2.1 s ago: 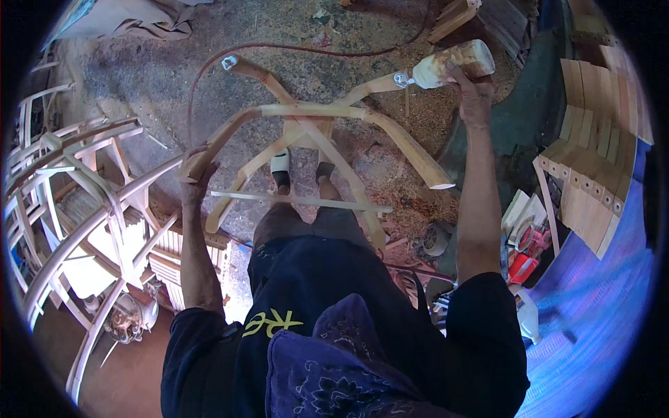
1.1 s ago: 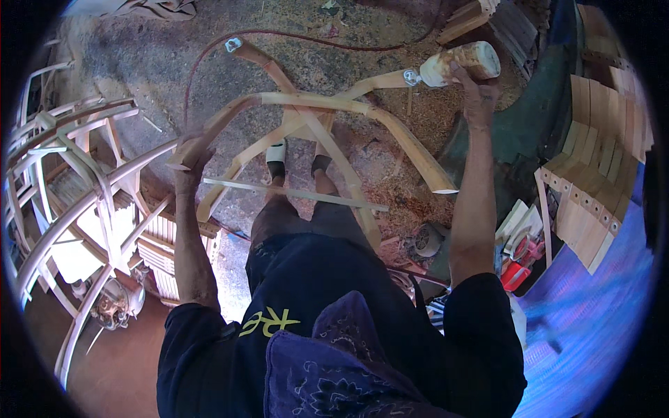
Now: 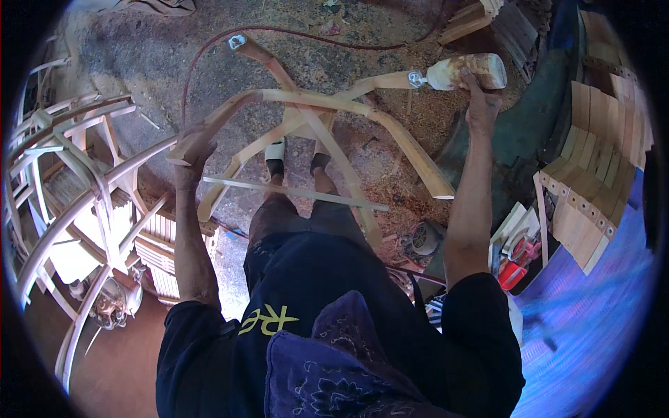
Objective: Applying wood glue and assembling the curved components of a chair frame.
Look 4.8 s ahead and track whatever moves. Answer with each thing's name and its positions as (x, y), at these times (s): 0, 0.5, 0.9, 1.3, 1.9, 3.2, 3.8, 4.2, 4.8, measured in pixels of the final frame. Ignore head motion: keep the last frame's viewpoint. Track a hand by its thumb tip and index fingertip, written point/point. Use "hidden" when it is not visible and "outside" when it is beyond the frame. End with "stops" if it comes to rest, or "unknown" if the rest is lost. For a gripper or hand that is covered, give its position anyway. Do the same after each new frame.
white plastic glue squeeze bottle: (465, 73) (446, 41) (274, 1) outside (289, 6) (398, 235) (374, 242) (358, 300) (425, 405)
U-shaped curved wooden chair piece: (311, 99) (306, 101) (278, 103) (262, 104) (265, 105) (291, 207) (282, 244) (335, 227) (420, 334)
left hand: (214, 145)/(206, 131) (221, 139)/(212, 126) (228, 133)/(216, 117) (231, 136)/(216, 117) (232, 134)/(218, 112) (249, 169)/(232, 144) (170, 227)/(173, 225) (163, 230)/(168, 228) (251, 262)/(258, 259)
right hand: (466, 72)/(473, 67) (447, 41)/(457, 36) (268, 6)/outside (252, 5)/outside (284, 3)/outside (413, 250)/(421, 227) (397, 257)/(393, 231) (373, 327)/(387, 291) outside/(435, 413)

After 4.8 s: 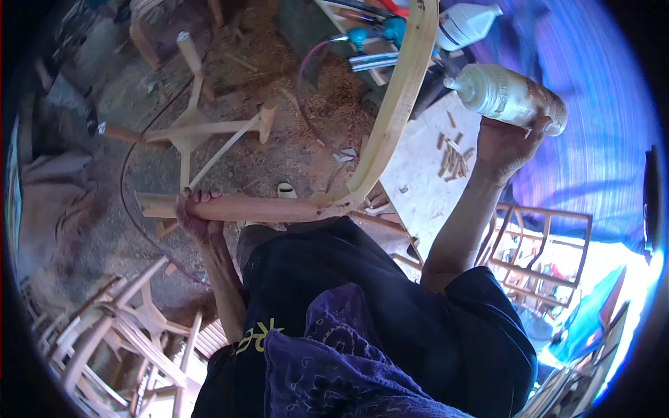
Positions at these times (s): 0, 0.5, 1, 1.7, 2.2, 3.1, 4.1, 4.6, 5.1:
white plastic glue squeeze bottle: (509, 98) (506, 165) (485, 212) (497, 123) (489, 113) (491, 110) (487, 110) (485, 107) (488, 117)
U-shaped curved wooden chair piece: (401, 94) (430, 159) (426, 168) (423, 162) stops
left hand: (179, 200)/(187, 197) (238, 150)/(241, 154) (247, 121)/(251, 129) (235, 122)/(231, 120) (233, 125)/(231, 126) stops
right hand: (551, 127)/(534, 91) (532, 184)/(525, 162) (493, 220)/(504, 213) (496, 126)/(501, 122) (489, 117)/(496, 114) (493, 118)/(497, 114) (487, 114)/(493, 110) (484, 114)/(491, 110) (488, 118)/(495, 116)

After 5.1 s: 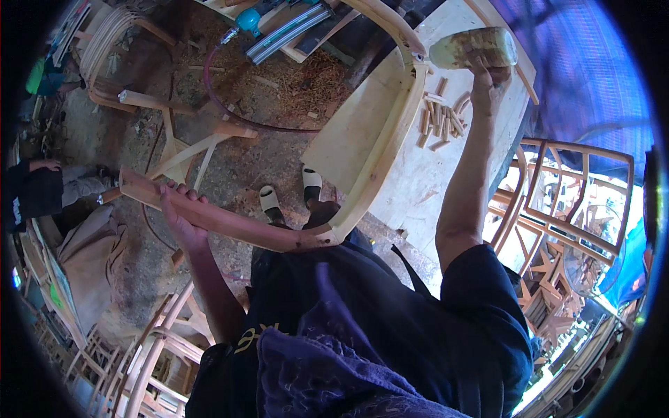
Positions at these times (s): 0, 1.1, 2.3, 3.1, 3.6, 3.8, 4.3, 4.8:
white plastic glue squeeze bottle: (473, 49) (485, 91) (387, 244) (385, 245) (386, 242) (380, 238) (387, 236) (386, 235)
U-shaped curved wooden chair piece: (394, 133) (389, 142) (378, 166) (379, 164) (379, 161) (381, 160) (381, 162) (380, 156)
left hand: (161, 191)/(169, 183) (157, 192)/(170, 181) (166, 175)/(182, 173) stops
right hand: (472, 52)/(484, 45) (492, 93)/(503, 84) (376, 257)/(397, 237) (372, 257)/(390, 236) (371, 255)/(394, 231) (366, 253)/(389, 230) (376, 249)/(392, 231) (375, 249)/(395, 227)

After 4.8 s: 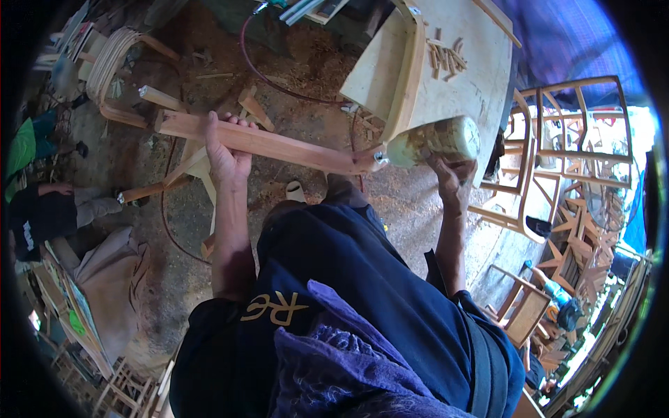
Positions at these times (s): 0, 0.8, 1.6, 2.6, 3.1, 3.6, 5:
white plastic glue squeeze bottle: (433, 142) (192, 36) (124, 96) (124, 82) (124, 95) (121, 87) outside
U-shaped curved wooden chair piece: (411, 73) (382, 69) (339, 28) (333, 27) (337, 44) (336, 39) (396, 53)
left hand: (211, 115)/(226, 117) (246, 130)/(254, 117) (254, 129)/(269, 118) (254, 131)/(267, 119) (251, 131)/(261, 118) (251, 131)/(264, 118) (258, 166)/(258, 149)
right hand: (427, 156)/(438, 136) (195, 50)/(196, 23) (124, 109)/(119, 93) (122, 95)/(119, 78) (124, 109)/(117, 90) (120, 99)/(116, 81) outside

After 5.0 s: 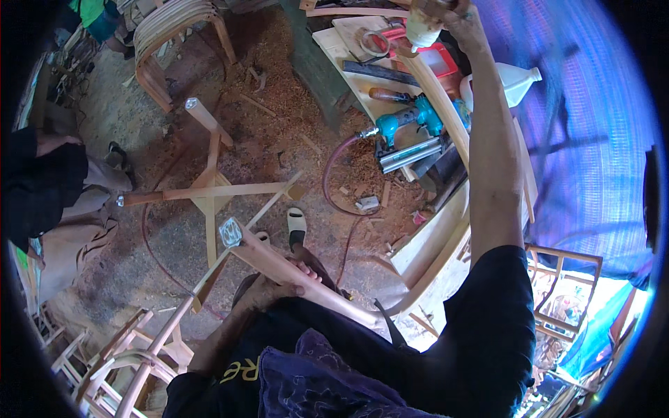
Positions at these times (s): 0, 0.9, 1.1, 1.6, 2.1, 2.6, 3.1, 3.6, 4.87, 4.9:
white plastic glue squeeze bottle: (425, 21) (412, 24) (417, 25) (406, 27) (417, 27) (425, 27) (479, 57) (440, 156) (293, 149) (294, 149)
U-shaped curved wooden chair piece: (450, 256) (448, 251) (446, 250) (446, 247) (447, 250) (445, 255) (430, 271) (420, 284) (425, 266) (425, 266)
left hand: (297, 291)/(299, 270) (300, 302)/(306, 272) (305, 303)/(307, 281) (301, 309)/(302, 288) (302, 298)/(308, 273) (300, 295)/(306, 272) (310, 266)/(307, 254) (309, 251)/(304, 240) (316, 269)/(317, 251) (316, 269)/(317, 251)
right hand: (428, 3)/outside outside outside (406, 2)/outside (416, 5)/outside (426, 3)/outside (490, 54)/(494, 44) (451, 157)/(461, 131) (284, 152)/(293, 127) (285, 152)/(295, 126)

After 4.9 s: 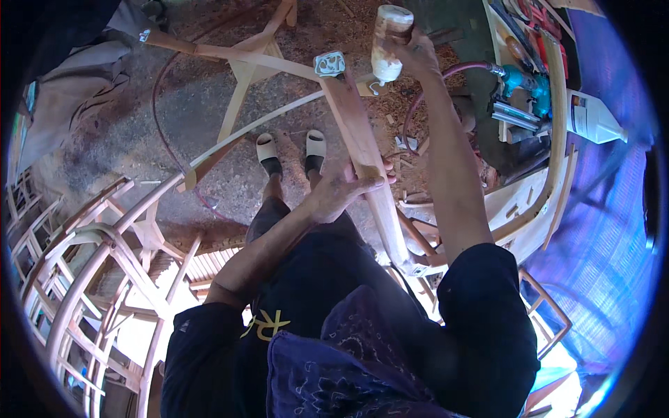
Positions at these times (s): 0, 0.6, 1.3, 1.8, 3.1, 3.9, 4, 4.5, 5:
white plastic glue squeeze bottle: (390, 44) (377, 45) (384, 51) (382, 50) (177, 144) (175, 136) (178, 143) (177, 145) (184, 138)
U-shaped curved wooden chair piece: (502, 233) (501, 231) (501, 233) (502, 230) (524, 196) (538, 189) (539, 185) (542, 184) (550, 182)
left hand: (379, 182)/(383, 161) (381, 179)/(385, 164) (381, 180)/(384, 163) (382, 179)/(381, 159) (386, 164)/(392, 149) (396, 160)/(411, 153) (396, 160)/(412, 153) (397, 159)/(409, 152) (401, 168)/(406, 165)
right hand: (381, 41)/(401, 24) (367, 45)/(388, 26) (375, 51)/(395, 30) (372, 48)/(387, 31) (174, 157)/(174, 134) (172, 150)/(173, 123) (173, 157)/(175, 131) (173, 159)/(174, 134) (180, 150)/(182, 127)

